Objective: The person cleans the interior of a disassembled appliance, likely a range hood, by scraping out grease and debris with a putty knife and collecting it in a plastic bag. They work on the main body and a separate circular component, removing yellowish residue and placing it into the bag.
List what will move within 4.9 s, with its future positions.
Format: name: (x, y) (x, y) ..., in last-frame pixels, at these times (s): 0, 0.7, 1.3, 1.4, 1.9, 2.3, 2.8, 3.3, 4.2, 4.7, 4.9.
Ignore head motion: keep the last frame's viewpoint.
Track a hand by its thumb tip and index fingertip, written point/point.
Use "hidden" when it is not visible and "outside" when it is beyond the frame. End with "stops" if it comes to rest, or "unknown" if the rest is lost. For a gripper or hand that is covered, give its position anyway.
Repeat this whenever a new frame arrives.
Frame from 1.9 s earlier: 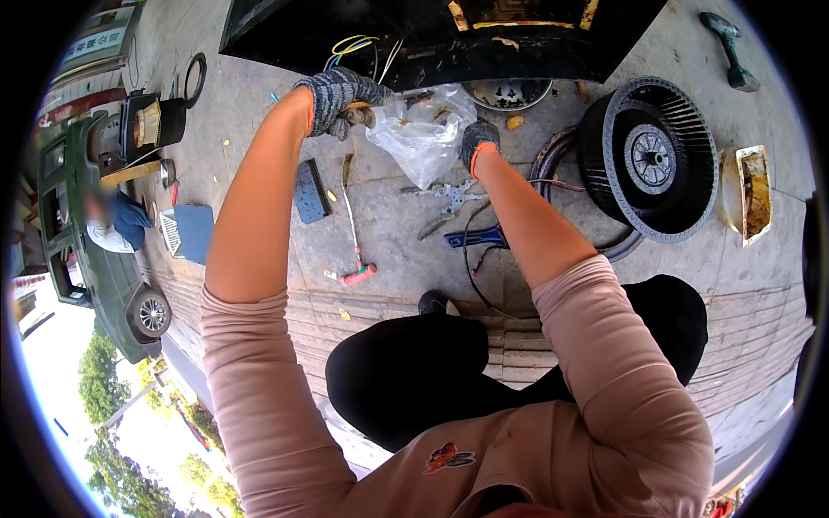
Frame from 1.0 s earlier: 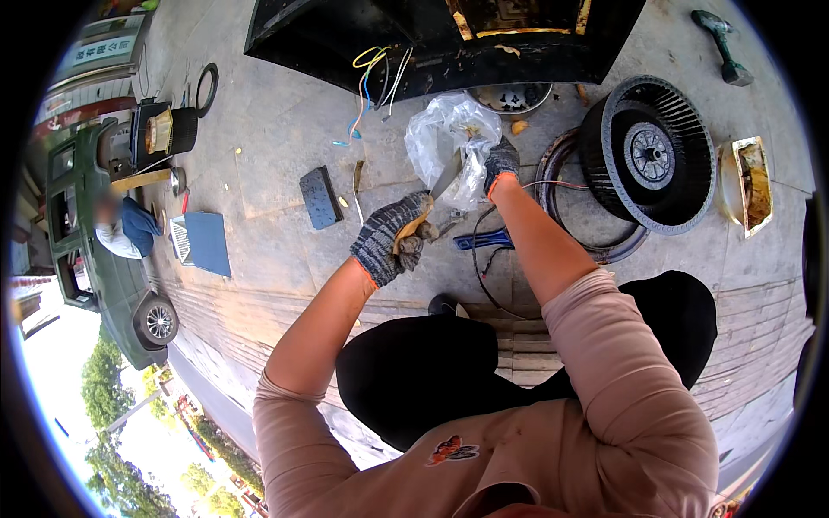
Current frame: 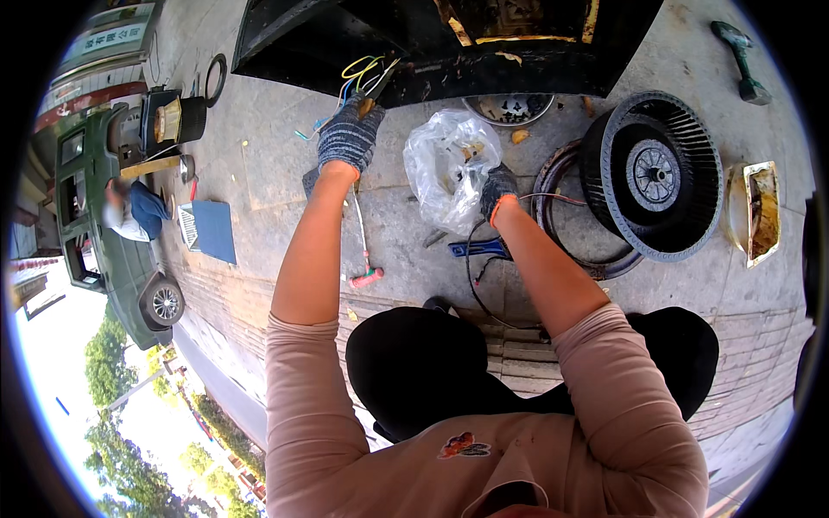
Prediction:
putty knife with wooden handle: (372, 98) (383, 82) (418, 196) (428, 202) (391, 102) (419, 182) (420, 112) (450, 73) (385, 2) (375, 18) (372, 24)
clear plastic bag: (452, 166) (444, 167) (436, 162) (426, 159) (452, 161) (441, 168) (451, 171) (469, 167) (468, 170) (480, 160) (450, 182)
left hand: (376, 111)/(359, 95) (389, 98)/(380, 105) (418, 187)/(425, 192) (418, 196)/(429, 205) (395, 107)/(390, 105) (415, 185)/(413, 186) (426, 133)/(409, 111) (467, 86)/(453, 75) (329, 29)/(359, 3) (397, 4)/(388, 4) (360, 44)/(375, 26)
right hand: (478, 164)/(471, 153) (468, 162)/(460, 153) (461, 152)/(448, 145) (453, 154)/(439, 148) (471, 156)/(464, 146) (445, 177)/(445, 154) (460, 170)/(459, 158) (490, 154)/(479, 145) (493, 165)/(487, 158) (508, 152)/(503, 147) (488, 166)/(479, 167)

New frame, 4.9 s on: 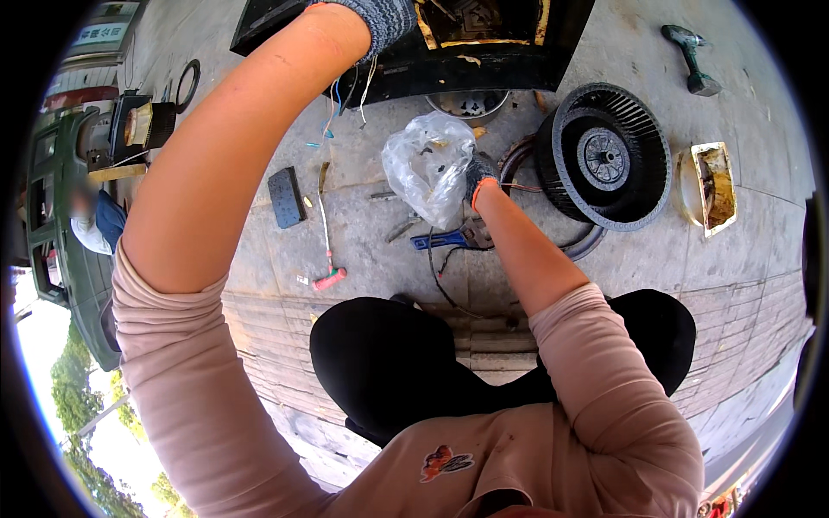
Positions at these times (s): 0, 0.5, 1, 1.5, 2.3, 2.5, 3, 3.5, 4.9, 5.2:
putty knife with wooden handle: outside (377, 9) hidden hidden (445, 43) (383, 14) outside hidden hidden hidden
clear plastic bag: (429, 166) (446, 161) (476, 162) stops
left hand: (373, 12)/(388, 0) (356, 33)/(361, 1) (365, 2)/outside (402, 12)/(392, 11) (418, 56)/(424, 41) (361, 38)/(366, 11) outside (391, 38)/(405, 27) (374, 3)/outside (366, 5)/outside
right hand: (467, 154)/(457, 155) (485, 147)/(494, 139) (507, 75)/(502, 58) outside outside outside outside outside outside outside

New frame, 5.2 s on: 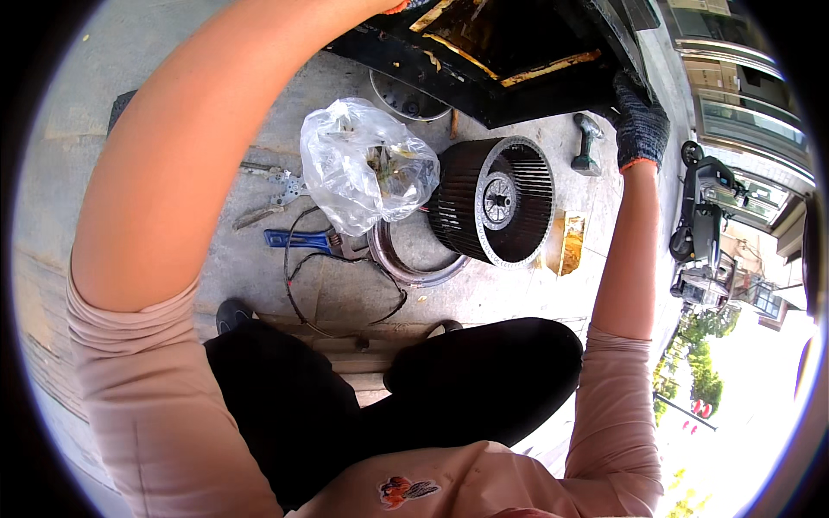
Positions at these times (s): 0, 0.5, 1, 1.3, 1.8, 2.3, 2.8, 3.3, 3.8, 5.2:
left hand: outside outside (578, 46)/(567, 44) (544, 12)/(529, 10) (527, 40)/(518, 32) (562, 33)/(546, 26) (567, 57)/(551, 40) (549, 24)/(546, 15) (549, 67)/(544, 58) outside
right hand: (621, 74)/(620, 70) (618, 86)/(635, 77) (611, 92)/(632, 71) (613, 99)/(621, 88) (613, 90)/(622, 85) (617, 95)/(634, 64) (603, 87)/(627, 69) (606, 88)/(629, 71) (617, 84)/(631, 69) (622, 84)/(627, 60)

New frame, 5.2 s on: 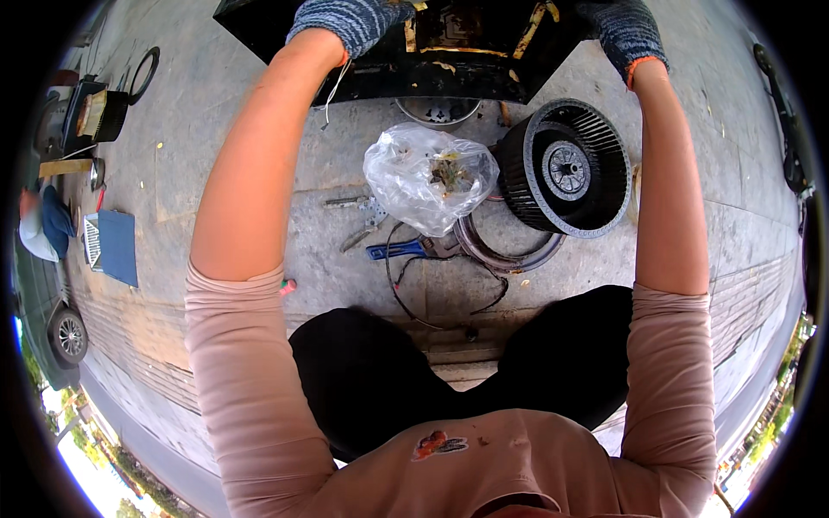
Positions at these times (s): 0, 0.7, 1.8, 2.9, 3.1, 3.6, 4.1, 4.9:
putty knife with wooden handle: (409, 8) outside (452, 22) outside outside (413, 26) (444, 58) hidden
left hand: (411, 1)/outside (378, 11)/outside (438, 44)/(433, 16) (364, 5)/outside (374, 2)/outside outside (418, 70)/(423, 54) (365, 3)/(359, 3)

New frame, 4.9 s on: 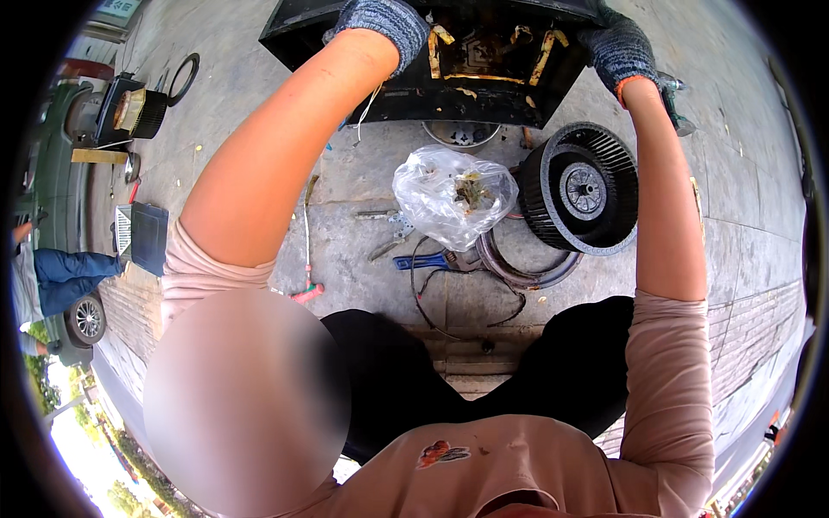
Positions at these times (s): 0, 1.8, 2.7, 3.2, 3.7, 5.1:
left hand: (403, 36)/(398, 35) (387, 69)/(389, 60) (413, 50)/(404, 43) (399, 52)/(399, 45) (427, 42)/(428, 24) (409, 49)/(407, 37)
right hand: (581, 19)/(581, 10) (591, 22)/(588, 8) (601, 22)/(596, 11) (602, 23)/(596, 13) (586, 28)/(589, 3) (594, 22)/(588, 16)

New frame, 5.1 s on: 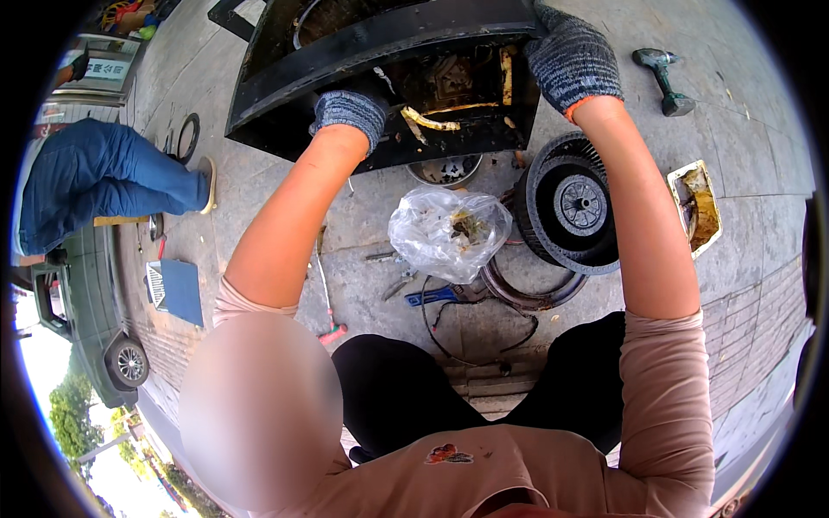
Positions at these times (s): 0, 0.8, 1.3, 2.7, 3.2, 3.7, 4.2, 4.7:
putty knife with wooden handle: hidden (397, 126) (405, 120) (481, 117) (467, 74) (467, 56) (489, 98) (465, 52)
left hand: (373, 99)/(370, 85) (364, 140)/(384, 118) (388, 132)/(390, 120) (473, 134)/(471, 110) (469, 103)/(458, 74) (458, 73)/(449, 47) (465, 98)/(478, 83) (442, 66)/(447, 45)

